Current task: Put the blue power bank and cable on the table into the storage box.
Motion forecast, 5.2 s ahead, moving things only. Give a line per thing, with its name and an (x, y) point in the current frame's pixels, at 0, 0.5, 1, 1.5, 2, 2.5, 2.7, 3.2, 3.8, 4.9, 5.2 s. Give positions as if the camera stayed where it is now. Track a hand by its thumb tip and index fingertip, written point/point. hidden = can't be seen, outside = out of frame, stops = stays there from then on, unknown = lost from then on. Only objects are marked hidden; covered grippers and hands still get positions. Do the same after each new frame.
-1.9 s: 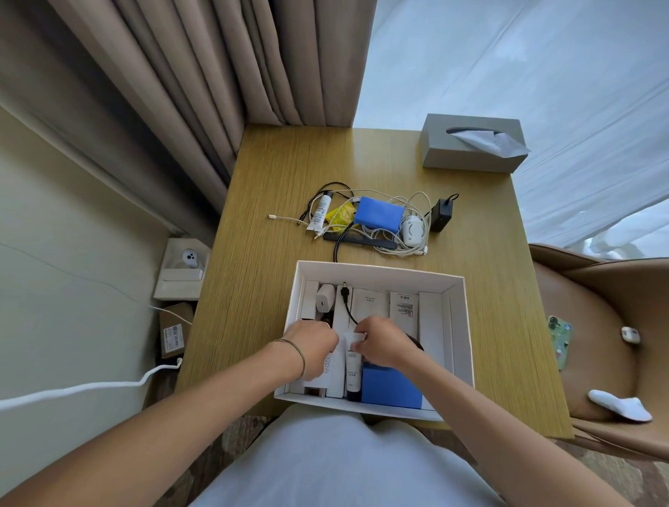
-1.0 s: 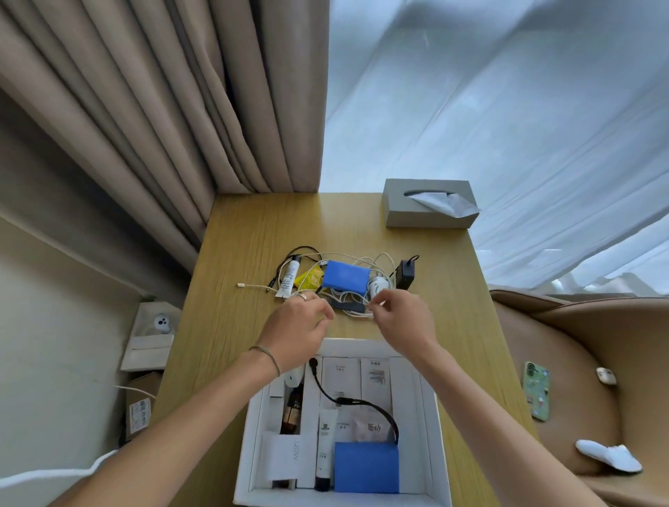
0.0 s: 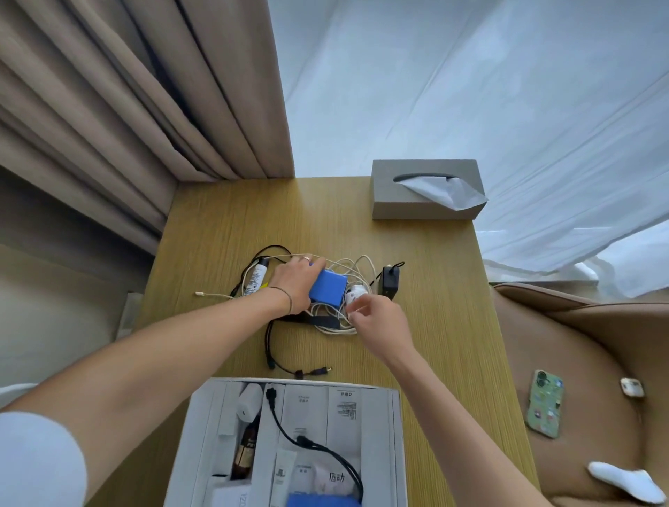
blue power bank with black cable: (326, 287) (262, 250) (145, 276) (143, 318) (123, 332) (93, 343) (89, 352) (129, 376) (286, 419) (312, 413) (312, 413)
black comb: (311, 320) (297, 317) (282, 314) (273, 323) (264, 443) (215, 462) (208, 454) (188, 479) stops
left hand: (307, 300)/(319, 270) (265, 276)/(246, 238) (173, 305)/(116, 268) (147, 351)/(131, 305) (122, 376)/(109, 316) (84, 403)/(77, 327) (77, 412)/(73, 335) (109, 450)/(116, 358) (250, 449)/(255, 407) (270, 476)/(266, 485) (264, 479)/(263, 490)
right hand: (354, 310)/(347, 309) (328, 319)/(316, 312) (312, 313)/(311, 318) (279, 337)/(284, 348) (268, 478)/(276, 489) (224, 481)/(229, 500) (214, 472)/(222, 482) (243, 422)/(229, 433) (283, 426)/(290, 415) (305, 424)/(309, 423) (271, 486)/outside

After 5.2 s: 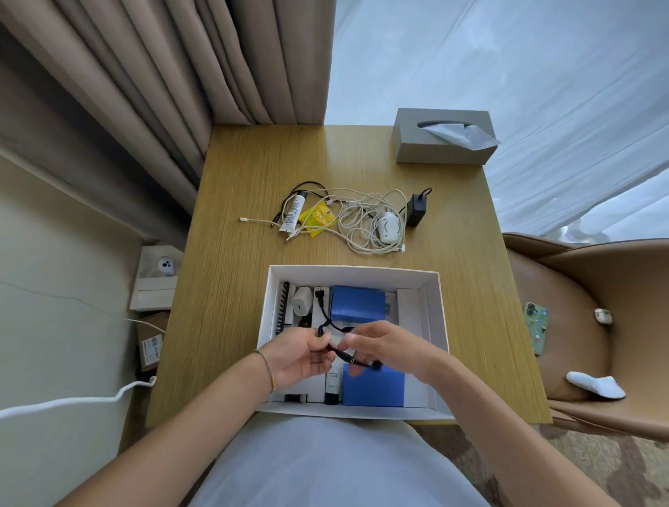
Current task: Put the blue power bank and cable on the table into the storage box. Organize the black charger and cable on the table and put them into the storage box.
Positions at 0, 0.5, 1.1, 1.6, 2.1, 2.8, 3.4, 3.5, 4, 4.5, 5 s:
black charger with cable: (415, 210) (415, 210) (415, 210) (415, 210) (417, 208) (420, 217) (336, 270) (316, 283) (257, 218) (303, 204) (298, 221)
left hand: (332, 339)/(334, 344) (338, 360)/(321, 371) (331, 361)/(328, 363) (349, 296)/(345, 304) (369, 245)/(373, 248) (385, 222)/(393, 220) (348, 203)/(351, 221) (339, 204)/(343, 226) (191, 124)/(185, 158) (238, 154)/(248, 199) (300, 219)/(308, 228)
right hand: (343, 337)/(341, 356) (355, 356)/(363, 357) (362, 336)/(353, 335) (391, 261)/(381, 262) (415, 201)/(429, 223) (434, 200)/(426, 215) (367, 211)/(377, 231) (361, 202)/(352, 191) (286, 230)/(284, 250) (311, 199)/(301, 214) (299, 215)/(303, 235)

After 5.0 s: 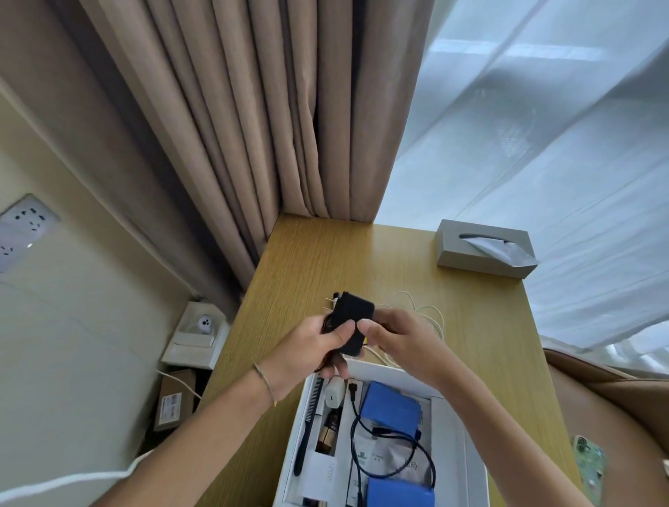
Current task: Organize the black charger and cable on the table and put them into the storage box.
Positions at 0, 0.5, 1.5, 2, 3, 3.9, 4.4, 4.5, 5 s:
black charger with cable: (349, 320) (343, 329) (305, 327) (316, 335) (313, 318) (335, 377) (371, 397) (387, 410) (396, 441)
left hand: (355, 323)/(359, 330) (334, 331)/(328, 323) (295, 331)/(292, 319) (304, 346)/(314, 324) (306, 331)/(308, 312) (333, 383)/(341, 373) (338, 389)/(348, 385) (324, 387)/(331, 381) (318, 398)/(330, 394)
right hand: (355, 320)/(353, 335) (362, 343)/(366, 362) (325, 338)/(323, 358) (327, 314)/(333, 340) (335, 359)/(338, 383) (359, 389)/(338, 392) (381, 393)/(373, 389) (393, 403)/(390, 402) (391, 435)/(402, 429)

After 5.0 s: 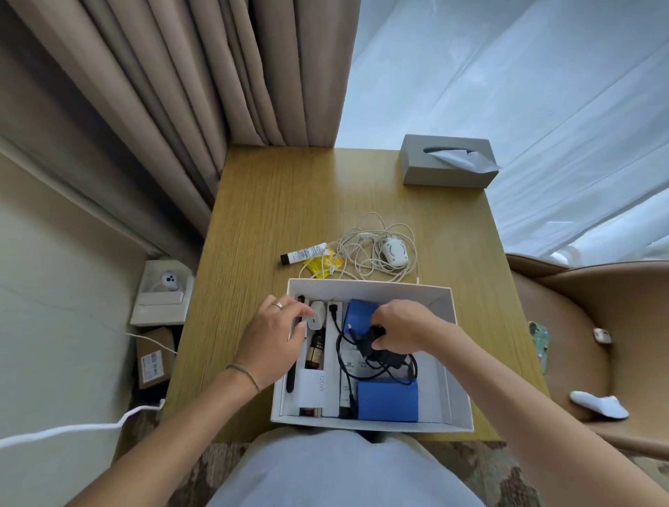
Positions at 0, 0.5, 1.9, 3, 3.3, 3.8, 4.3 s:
black charger with cable: (380, 346) (370, 355) (376, 354) stops
small white tube with black cap: (305, 253) (305, 253) (309, 249) (268, 250) (273, 246) (271, 250) (272, 286)
yellow sachet: (324, 263) (324, 263) (324, 263) (317, 250) (321, 248) (351, 219) (349, 303)
left hand: (301, 319)/(313, 314) (301, 321)/(312, 319) (307, 261)/(299, 251) (270, 260)/(263, 256) (277, 257)/(268, 253) (275, 262)/(270, 247) (284, 293)/(284, 286)
right hand: (375, 341)/(384, 335) (362, 342)/(360, 336) (353, 242)/(339, 246) (327, 247)/(316, 237) (331, 249)/(314, 241) (342, 222)/(350, 185) (351, 295)/(340, 286)

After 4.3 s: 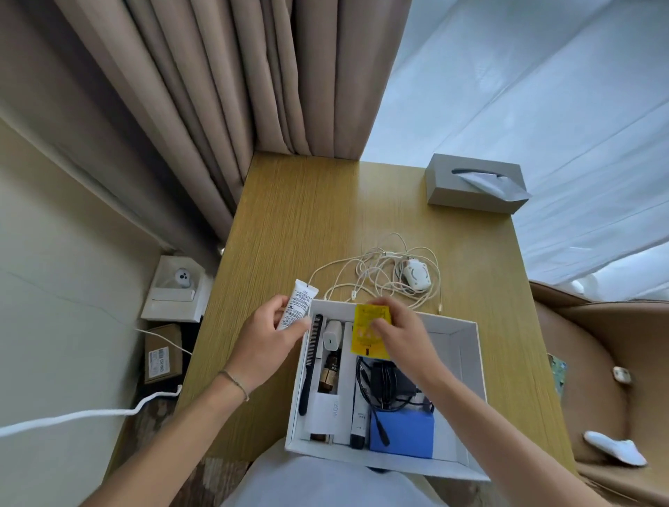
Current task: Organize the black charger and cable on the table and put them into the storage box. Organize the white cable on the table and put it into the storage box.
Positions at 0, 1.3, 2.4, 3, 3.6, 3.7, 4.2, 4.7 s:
small white tube with black cap: (296, 308) (347, 350) (350, 358) stops
yellow sachet: (372, 330) (328, 369) stops
white cable: (387, 276) (387, 276) (391, 271) (396, 271) (384, 224) (364, 221) (328, 266) (338, 261)
left hand: (308, 316)/(307, 308) (353, 345)/(343, 335) (360, 270)/(364, 273) (390, 260)/(379, 275) (345, 196)/(355, 195) (304, 197)/(309, 187) (301, 190)/(319, 205) (322, 243)/(330, 257)
right hand: (374, 322)/(364, 313) (384, 362)/(375, 357) (423, 277)/(416, 277) (430, 274)/(423, 274) (412, 245)/(413, 265) (418, 246)/(417, 265) (379, 258)/(373, 270) (366, 246)/(381, 268)

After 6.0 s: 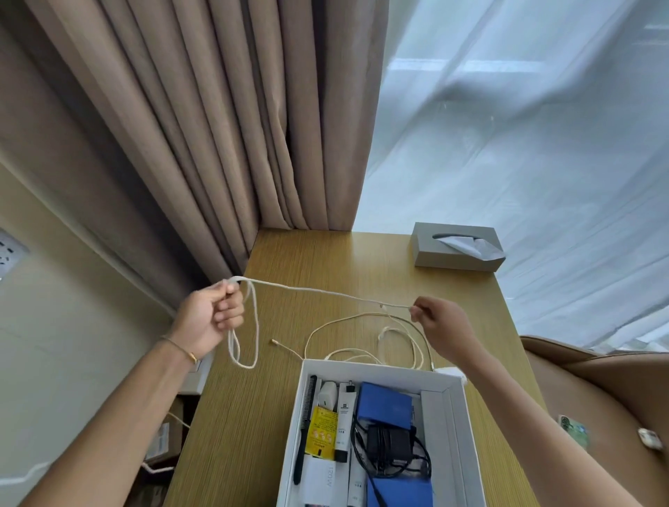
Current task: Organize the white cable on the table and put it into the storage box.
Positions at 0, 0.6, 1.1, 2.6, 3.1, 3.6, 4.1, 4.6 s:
white cable: (249, 308) (325, 303) (303, 320) (337, 330) (328, 340) (324, 359) (262, 364) (362, 409)
left hand: (232, 284)/(231, 293) (325, 298)/(330, 316) (278, 287)/(280, 303) (316, 306)/(320, 326) (296, 320)/(313, 345) (353, 331)/(330, 341) (285, 323)/(258, 329) (343, 354)/(358, 368)
right hand: (411, 308)/(412, 322) (329, 341)/(333, 351) (384, 320)/(379, 332) (313, 385)/(319, 335) (315, 377)/(317, 365) (311, 402)/(320, 404) (436, 346)/(434, 363) (371, 367)/(363, 380)

